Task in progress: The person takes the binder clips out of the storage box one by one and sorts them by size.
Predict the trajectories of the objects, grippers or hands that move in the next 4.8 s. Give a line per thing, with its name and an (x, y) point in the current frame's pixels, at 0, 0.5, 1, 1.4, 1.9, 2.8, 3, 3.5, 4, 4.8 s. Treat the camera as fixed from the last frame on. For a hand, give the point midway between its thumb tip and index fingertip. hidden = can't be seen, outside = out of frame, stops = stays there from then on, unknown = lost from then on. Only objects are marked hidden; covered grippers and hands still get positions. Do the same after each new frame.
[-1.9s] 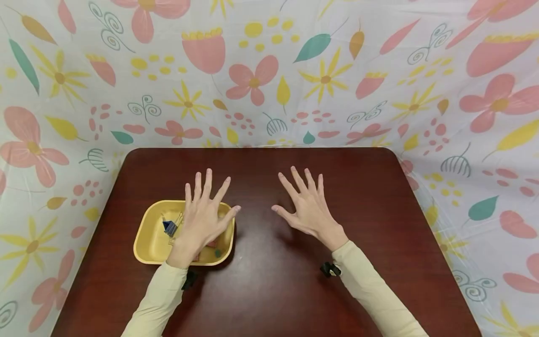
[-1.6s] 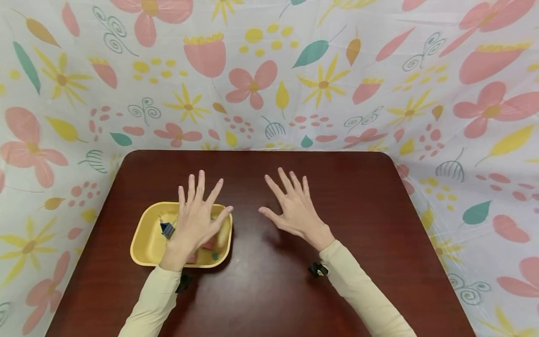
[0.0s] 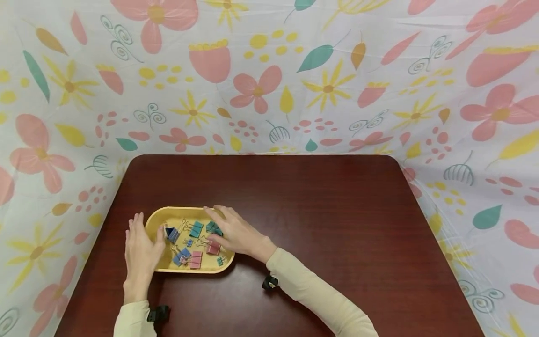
large teal binder clip: (214, 228) hidden hidden hidden (199, 229) (198, 226) (204, 220) (221, 207) (239, 200) (254, 208)
right hand: (215, 222) (210, 231) (208, 237) (211, 229) (213, 224) (211, 210) (213, 204) (224, 189) (244, 183) (259, 191)

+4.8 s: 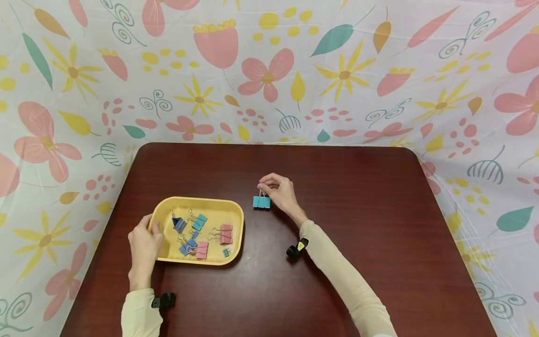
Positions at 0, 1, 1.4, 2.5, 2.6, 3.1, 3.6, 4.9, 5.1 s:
right hand: (267, 184) (265, 185) (248, 188) (219, 233) (221, 236) (224, 237) (221, 240) (223, 216) (227, 212)

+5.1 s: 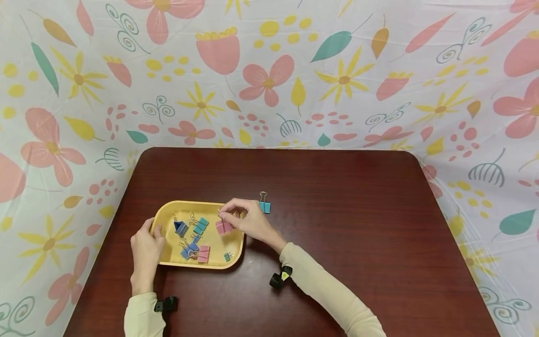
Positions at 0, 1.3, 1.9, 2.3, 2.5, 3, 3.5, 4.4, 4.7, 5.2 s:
large pink binder clip: (225, 226) (253, 213) (265, 210) (273, 211) (279, 212) (283, 211) (287, 210) stops
right hand: (228, 215) (258, 197) (271, 195) (280, 196) (285, 197) (291, 197) (296, 197) (301, 197) (302, 195) (304, 190)

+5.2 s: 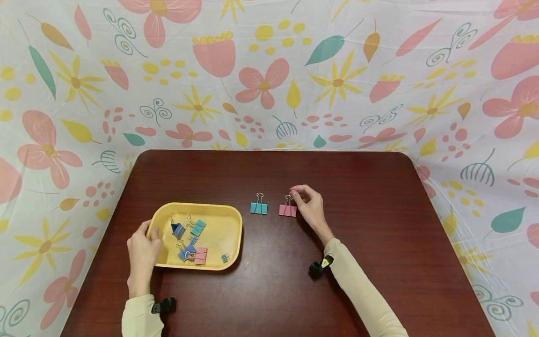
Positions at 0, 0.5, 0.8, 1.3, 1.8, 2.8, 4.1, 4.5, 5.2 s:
right hand: (300, 191) (294, 185) (288, 181) (274, 178) (256, 181) (222, 198) (192, 224) (187, 227) (193, 231)

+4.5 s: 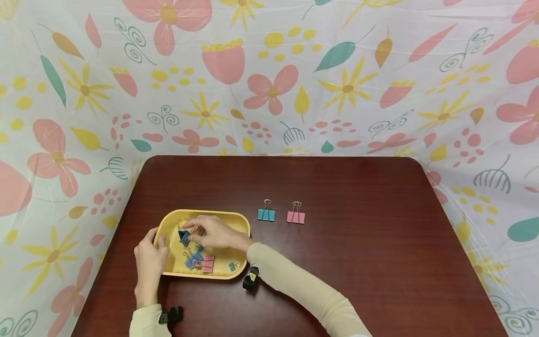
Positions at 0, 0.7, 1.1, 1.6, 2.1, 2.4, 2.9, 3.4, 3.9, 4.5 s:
large blue binder clip: (185, 238) (188, 241) (189, 241) (188, 247) (182, 237) (186, 235) (186, 239) (192, 238) (203, 234) (219, 231)
right hand: (194, 234) (200, 238) (200, 237) (200, 242) (194, 236) (196, 233) (193, 230) (198, 226) (208, 221) (223, 217)

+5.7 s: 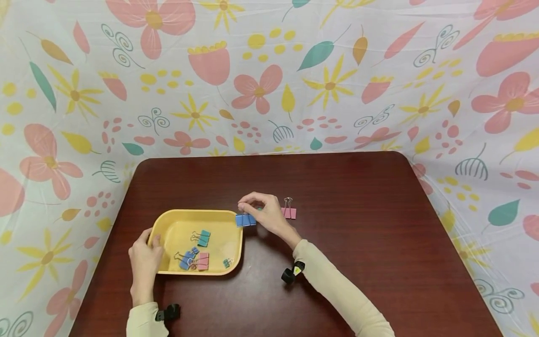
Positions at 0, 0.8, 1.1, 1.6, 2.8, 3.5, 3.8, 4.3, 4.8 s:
large blue binder clip: (246, 219) (269, 219) (281, 219) (297, 217) (317, 214) stops
right hand: (248, 206) (275, 206) (287, 206) (304, 204) (324, 199) (326, 190) (319, 183) (306, 181) (282, 188)

